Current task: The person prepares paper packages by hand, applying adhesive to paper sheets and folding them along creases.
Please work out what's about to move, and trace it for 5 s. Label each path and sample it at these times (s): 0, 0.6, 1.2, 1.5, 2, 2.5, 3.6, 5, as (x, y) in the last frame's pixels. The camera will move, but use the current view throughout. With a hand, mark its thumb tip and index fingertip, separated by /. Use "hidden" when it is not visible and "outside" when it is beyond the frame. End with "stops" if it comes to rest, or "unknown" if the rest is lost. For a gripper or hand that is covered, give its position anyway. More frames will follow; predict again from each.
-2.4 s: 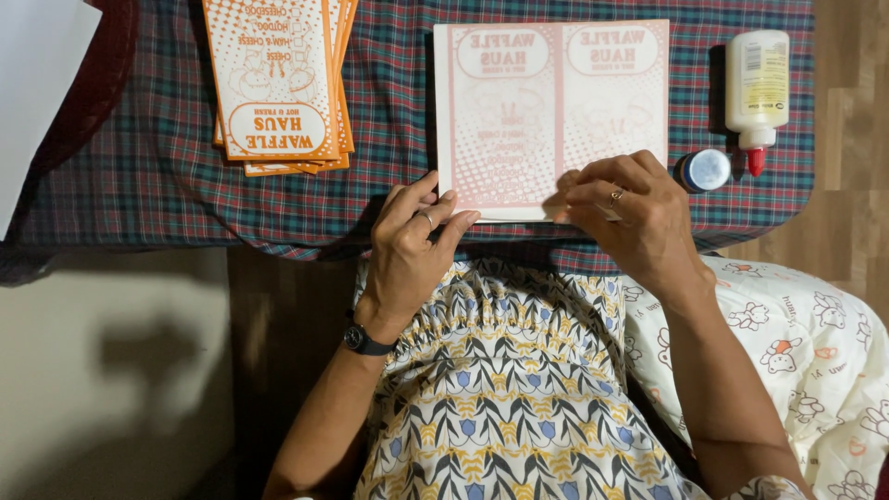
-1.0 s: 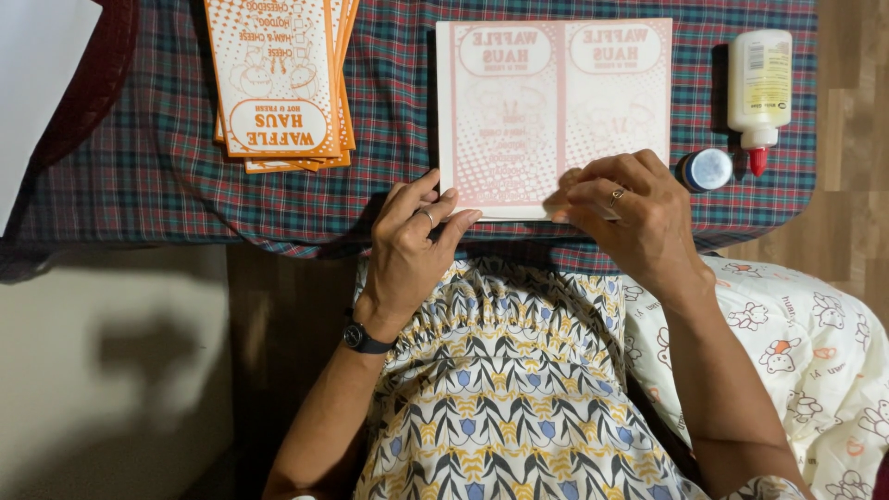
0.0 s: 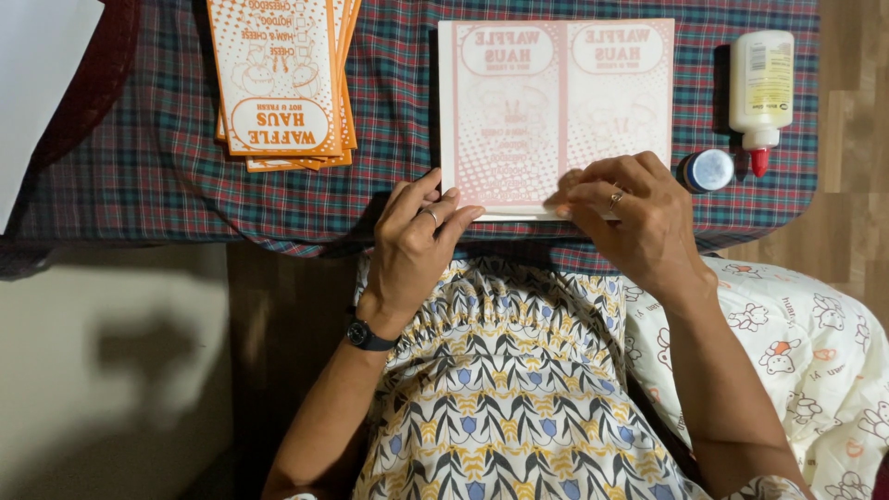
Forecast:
left hand: (481, 209)/(456, 191) (475, 220)/(453, 192) (468, 218)/(453, 200) (466, 219)/(450, 200) (463, 217)/(448, 204) (458, 202)/(446, 203) (459, 192)/(446, 200) (508, 250)/(502, 209)

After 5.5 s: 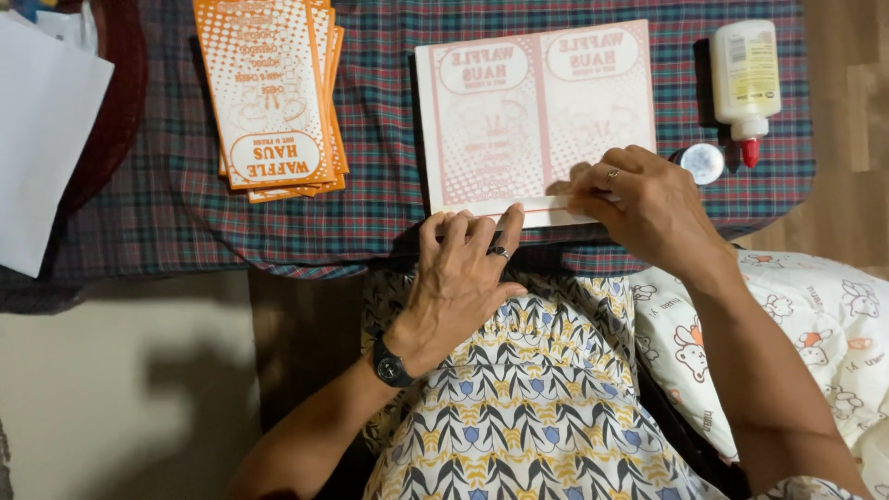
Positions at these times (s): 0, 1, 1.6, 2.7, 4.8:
small round blue jar: (699, 164) (699, 164) (699, 164) hidden (560, 208)
left hand: (526, 291)/(523, 212) (514, 299)/(546, 205) (505, 290)/(549, 203) (501, 280)/(548, 203) (485, 228)/(542, 193)
right hand: (571, 203)/(577, 195) (592, 204)/(590, 194) (585, 202)/(588, 192) (625, 197)/(626, 176) (562, 222)/(567, 197)

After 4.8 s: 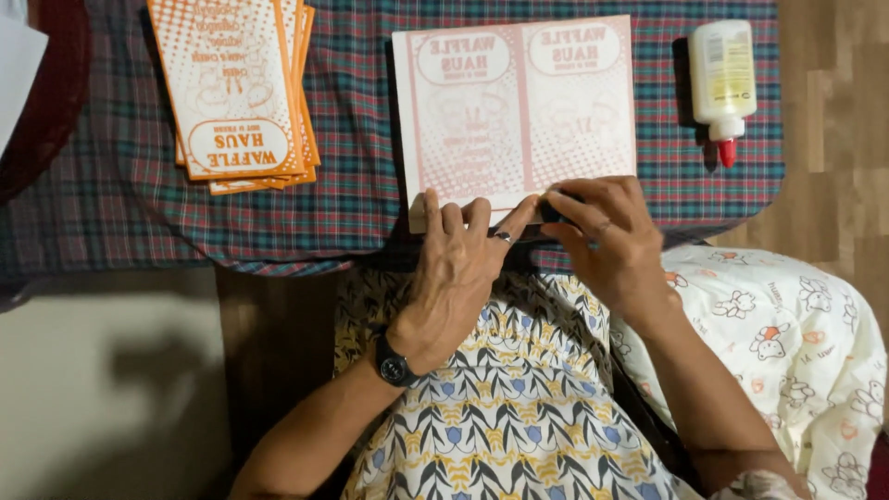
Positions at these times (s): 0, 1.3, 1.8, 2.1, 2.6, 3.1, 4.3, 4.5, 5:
printed Waffle Haus paper sheet: (520, 115) (510, 127) (508, 125) (511, 123) (514, 127) (516, 128) (493, 139) (483, 128) (492, 99)
small round blue jar: (551, 208) (461, 207) (432, 211) (438, 202) (480, 213) (355, 183) (341, 189) stops
left hand: (476, 228)/(536, 194) (491, 251)/(474, 207) (445, 226)/(442, 215) (443, 218)/(439, 209) (490, 226)/(487, 217) (365, 202)/(377, 201) (401, 200)/(422, 185) (450, 222)/(451, 218) (512, 204)/(487, 234)
right hand: (553, 222)/(560, 198) (506, 229)/(510, 211) (513, 219)/(508, 211) (513, 220)/(506, 214) (515, 221)/(510, 215) (517, 218)/(508, 207) (491, 232)/(488, 234) (544, 206)/(536, 212) (592, 201)/(585, 199)

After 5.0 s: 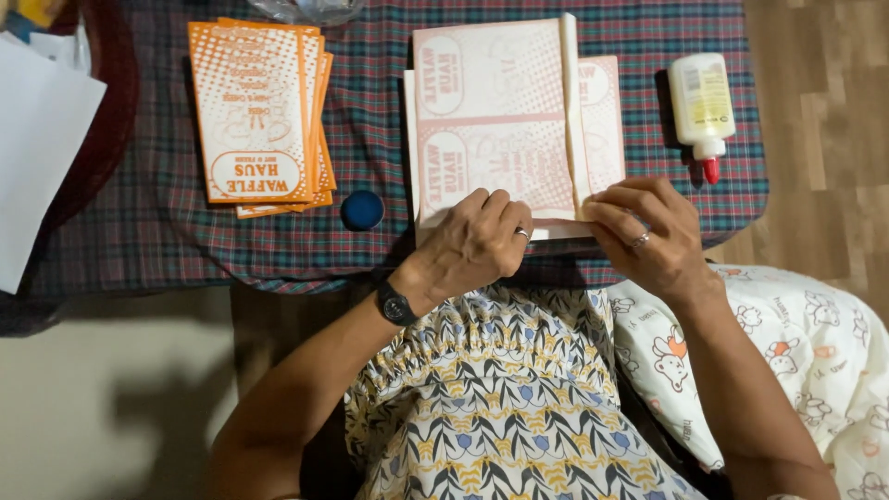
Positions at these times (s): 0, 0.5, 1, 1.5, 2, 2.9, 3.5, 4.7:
left hand: (517, 215)/(495, 243) (521, 228)/(512, 223) (566, 208)/(549, 208) (567, 198)/(548, 204) (568, 196)/(549, 206) (555, 206)/(555, 169) (518, 227)/(505, 193) (450, 209)/(430, 221)
right hand: (591, 210)/(584, 209) (579, 216)/(578, 206) (579, 214)/(578, 204) (584, 204)/(591, 201) (583, 207)/(591, 205) (595, 208)/(591, 207) (562, 252)/(559, 219) (541, 250)/(530, 211)

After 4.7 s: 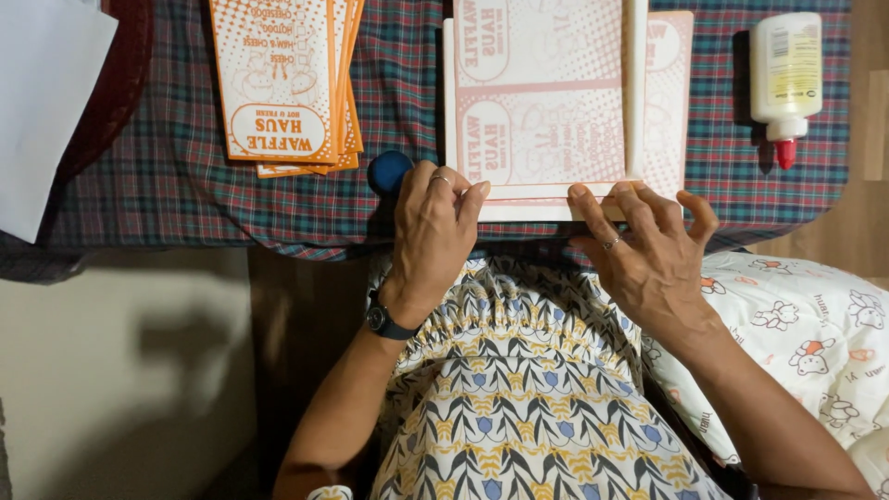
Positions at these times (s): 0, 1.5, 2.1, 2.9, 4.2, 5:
printed Waffle Haus paper sheet: (547, 87) (546, 87) (542, 84) (541, 84) (529, 94) (531, 94)
small round blue jar: (390, 172) (389, 164) (484, 189) (451, 181) (564, 203) (437, 196)
left hand: (487, 185)/(464, 196) (416, 176)/(421, 144) (491, 208)/(504, 179) (474, 189)/(477, 166) (582, 216)/(575, 190) (461, 190)/(455, 173)
right hand: (580, 234)/(574, 191) (565, 237)/(561, 197) (568, 232)/(558, 199) (631, 235)/(584, 193) (649, 225)/(625, 177) (651, 227)/(621, 176)

